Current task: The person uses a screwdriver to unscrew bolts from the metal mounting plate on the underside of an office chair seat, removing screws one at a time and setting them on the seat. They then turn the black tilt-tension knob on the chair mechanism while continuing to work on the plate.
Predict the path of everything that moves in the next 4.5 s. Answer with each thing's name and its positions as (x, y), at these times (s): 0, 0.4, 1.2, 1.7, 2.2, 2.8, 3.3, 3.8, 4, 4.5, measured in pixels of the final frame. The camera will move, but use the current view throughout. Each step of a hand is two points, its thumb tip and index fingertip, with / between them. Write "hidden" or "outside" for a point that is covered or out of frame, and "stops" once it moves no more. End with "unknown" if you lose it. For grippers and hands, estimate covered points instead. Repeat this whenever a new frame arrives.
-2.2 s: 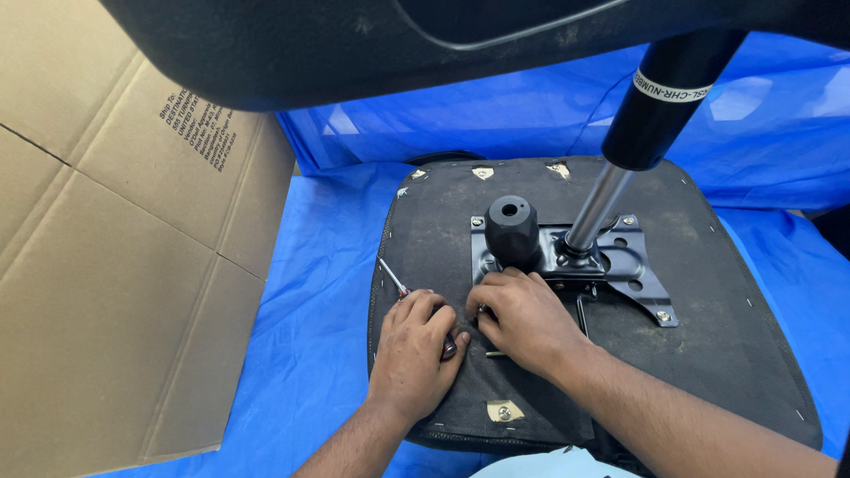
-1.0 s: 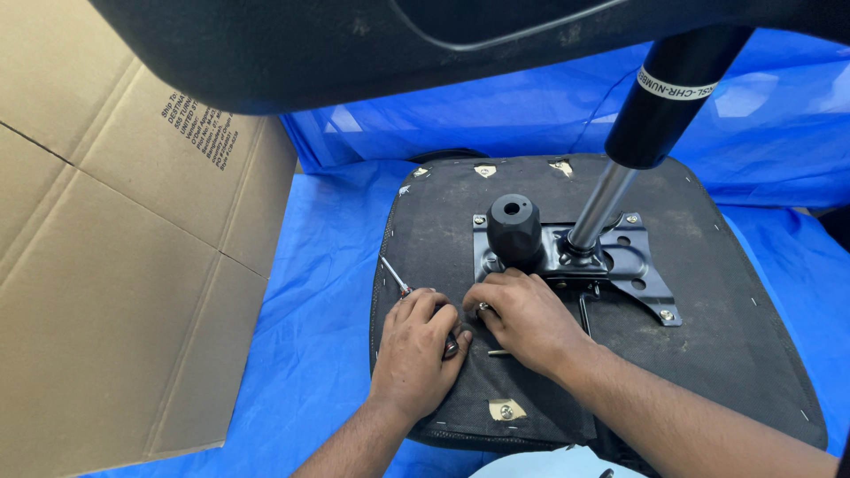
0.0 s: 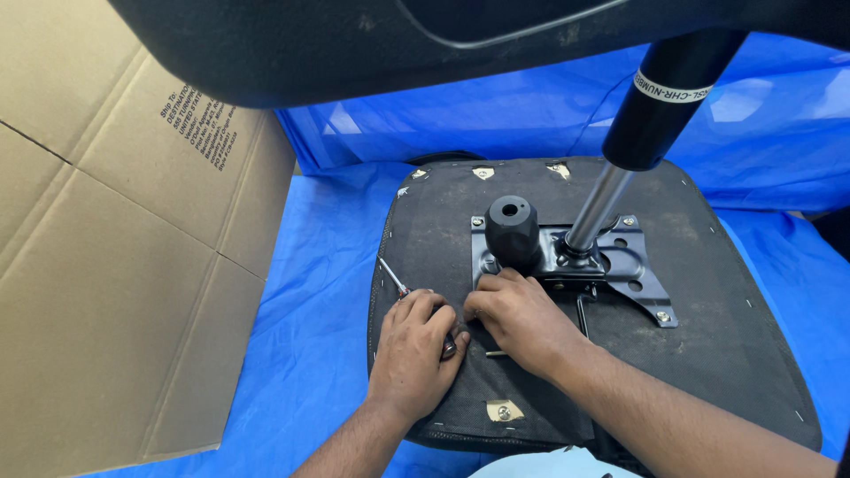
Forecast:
screwdriver with dark handle: (413, 303) (413, 303) (412, 301) (411, 301) (411, 301) (421, 265) (605, 209) (682, 253) (688, 250) (690, 251)
silver bolt: (481, 310) (481, 309) (484, 309) (482, 315) (494, 337) (502, 335) hidden hidden hidden hidden
left hand: (466, 333)/(453, 322) (467, 332)/(454, 323) (468, 331)/(453, 324) (466, 333)/(451, 325) (465, 332)/(450, 327) (459, 242)/(445, 228) (668, 197)/(623, 259) (715, 252)/(673, 270) (719, 245)/(676, 270) (732, 241)/(685, 250)
right hand: (479, 317)/(471, 319) (475, 318)/(476, 310) (482, 310)/(473, 314) (485, 318)/(478, 316) (495, 347)/(497, 336) (667, 298)/(668, 285) (674, 328)/(677, 305) stops

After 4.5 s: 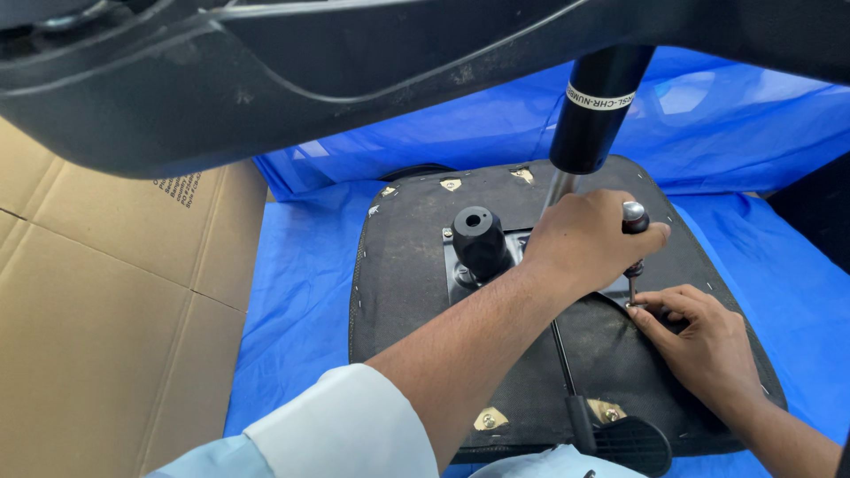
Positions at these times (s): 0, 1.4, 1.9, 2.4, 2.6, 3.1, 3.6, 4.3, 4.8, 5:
screwdriver with dark handle: (634, 247) (654, 251) (651, 256) (651, 258) (649, 257) (654, 258) (654, 257) (668, 247) (660, 259) (654, 259)
left hand: (668, 234)/(630, 246) (680, 212)/(640, 217) (695, 226)/(657, 228) (688, 219)/(652, 219) (707, 215)/(661, 209) (704, 223)/(675, 228) (709, 222)/(663, 227) (702, 232)/(656, 234) (700, 228)/(658, 222) (695, 230)/(667, 219)

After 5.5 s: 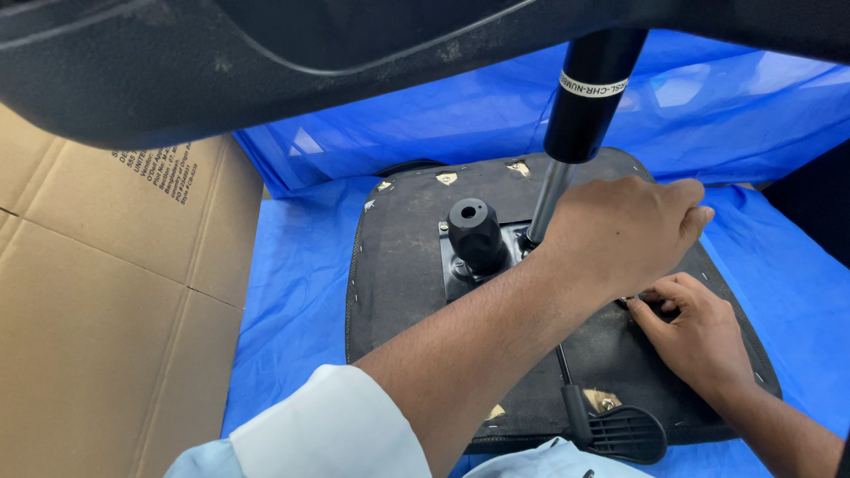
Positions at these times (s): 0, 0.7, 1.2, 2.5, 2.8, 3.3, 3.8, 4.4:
left hand: (707, 218)/(671, 219) (701, 215)/(666, 220) (683, 215)/(661, 205) (690, 221)/(661, 211) (675, 225)/(653, 218) (676, 223)/(656, 209) (690, 215)/(647, 221) (694, 215)/(648, 223)

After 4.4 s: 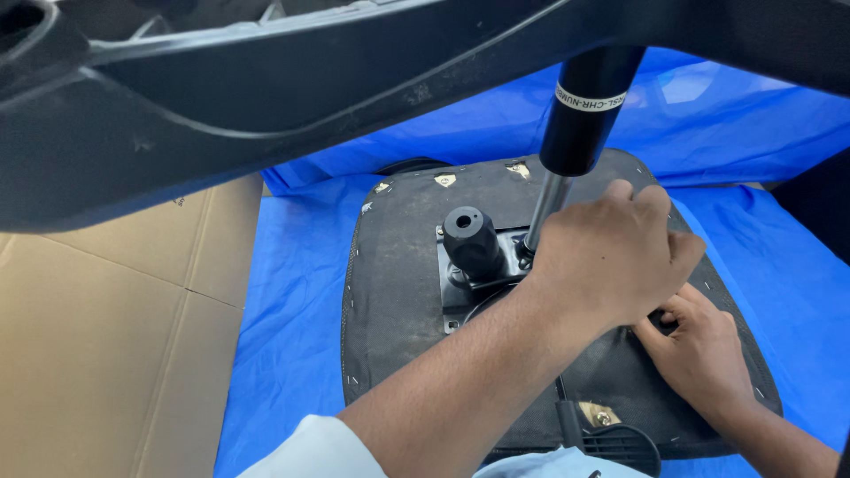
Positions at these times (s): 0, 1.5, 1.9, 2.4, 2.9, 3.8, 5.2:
left hand: (686, 226)/(640, 234) (690, 218)/(650, 213) (696, 215)/(651, 223) (706, 220)/(656, 235) (696, 218)/(656, 234) (696, 231)/(664, 230) (672, 227)/(636, 240)
right hand: (629, 315)/(636, 299) (627, 316)/(636, 301) (632, 318)/(633, 300) (631, 319)/(637, 300) (631, 319)/(637, 304) (628, 319)/(636, 302) (626, 315)/(649, 314)

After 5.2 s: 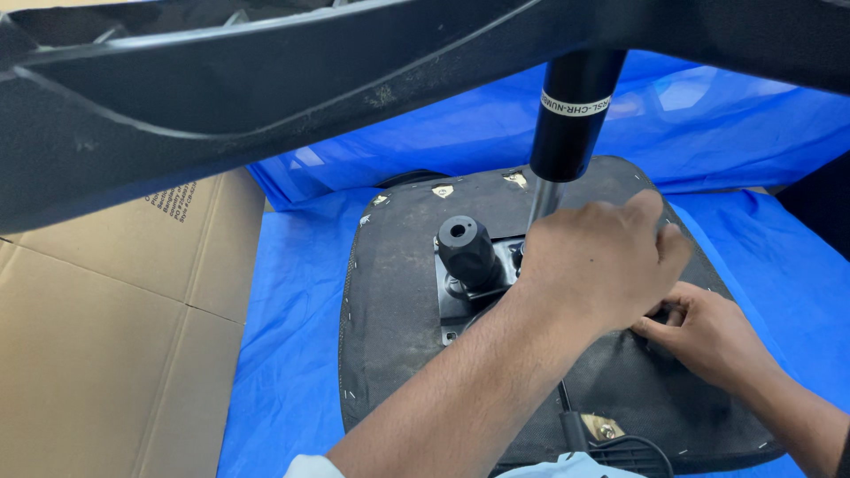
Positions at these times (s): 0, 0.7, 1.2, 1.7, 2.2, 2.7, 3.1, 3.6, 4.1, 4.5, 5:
screwdriver with dark handle: (651, 266) (657, 275) (661, 275) (667, 274) (668, 259) (657, 254) (656, 266) (656, 268) (660, 270) (657, 270) (661, 264)
left hand: (666, 233)/(632, 246) (692, 231)/(647, 228) (685, 234)/(641, 238) (694, 237)/(641, 250) (693, 238)/(648, 251) (679, 232)/(635, 246) (692, 233)/(649, 251) (688, 237)/(652, 249) (696, 234)/(651, 242) (692, 229)/(648, 251) (689, 231)/(644, 246)
right hand: (628, 322)/(652, 321) (620, 319)/(629, 308) (618, 319)/(620, 299) (608, 312)/(624, 305) (612, 310)/(614, 300) (612, 320)/(623, 308) (607, 317)/(612, 299) (611, 315)/(620, 297) (610, 312)/(615, 301) (611, 319)/(621, 309) (609, 314)/(611, 295)

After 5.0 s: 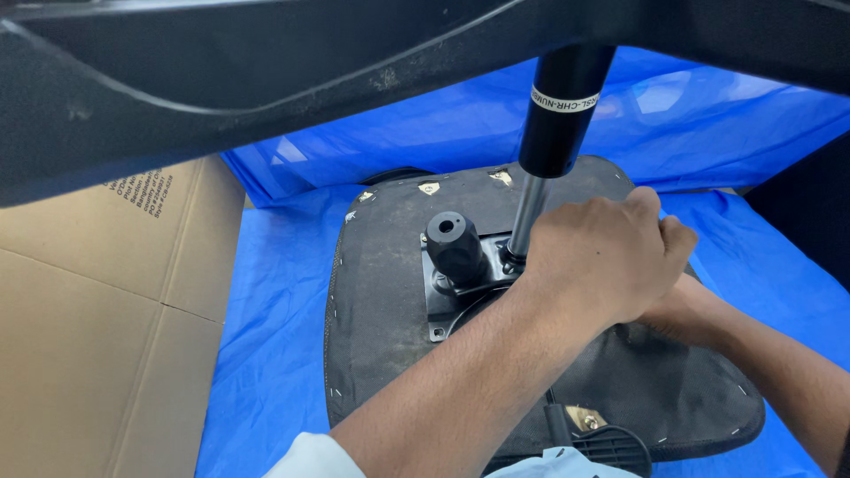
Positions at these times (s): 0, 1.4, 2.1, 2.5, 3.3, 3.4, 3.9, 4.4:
screwdriver with dark handle: (645, 258) (647, 265) (657, 270) (646, 266) (658, 267) stops
left hand: (673, 226)/(630, 241) (688, 226)/(651, 232) (684, 239)/(642, 237) (675, 226)/(637, 233) (688, 239)/(642, 229) (680, 237)/(642, 236) (683, 230)/(650, 224) (682, 236)/(646, 241)

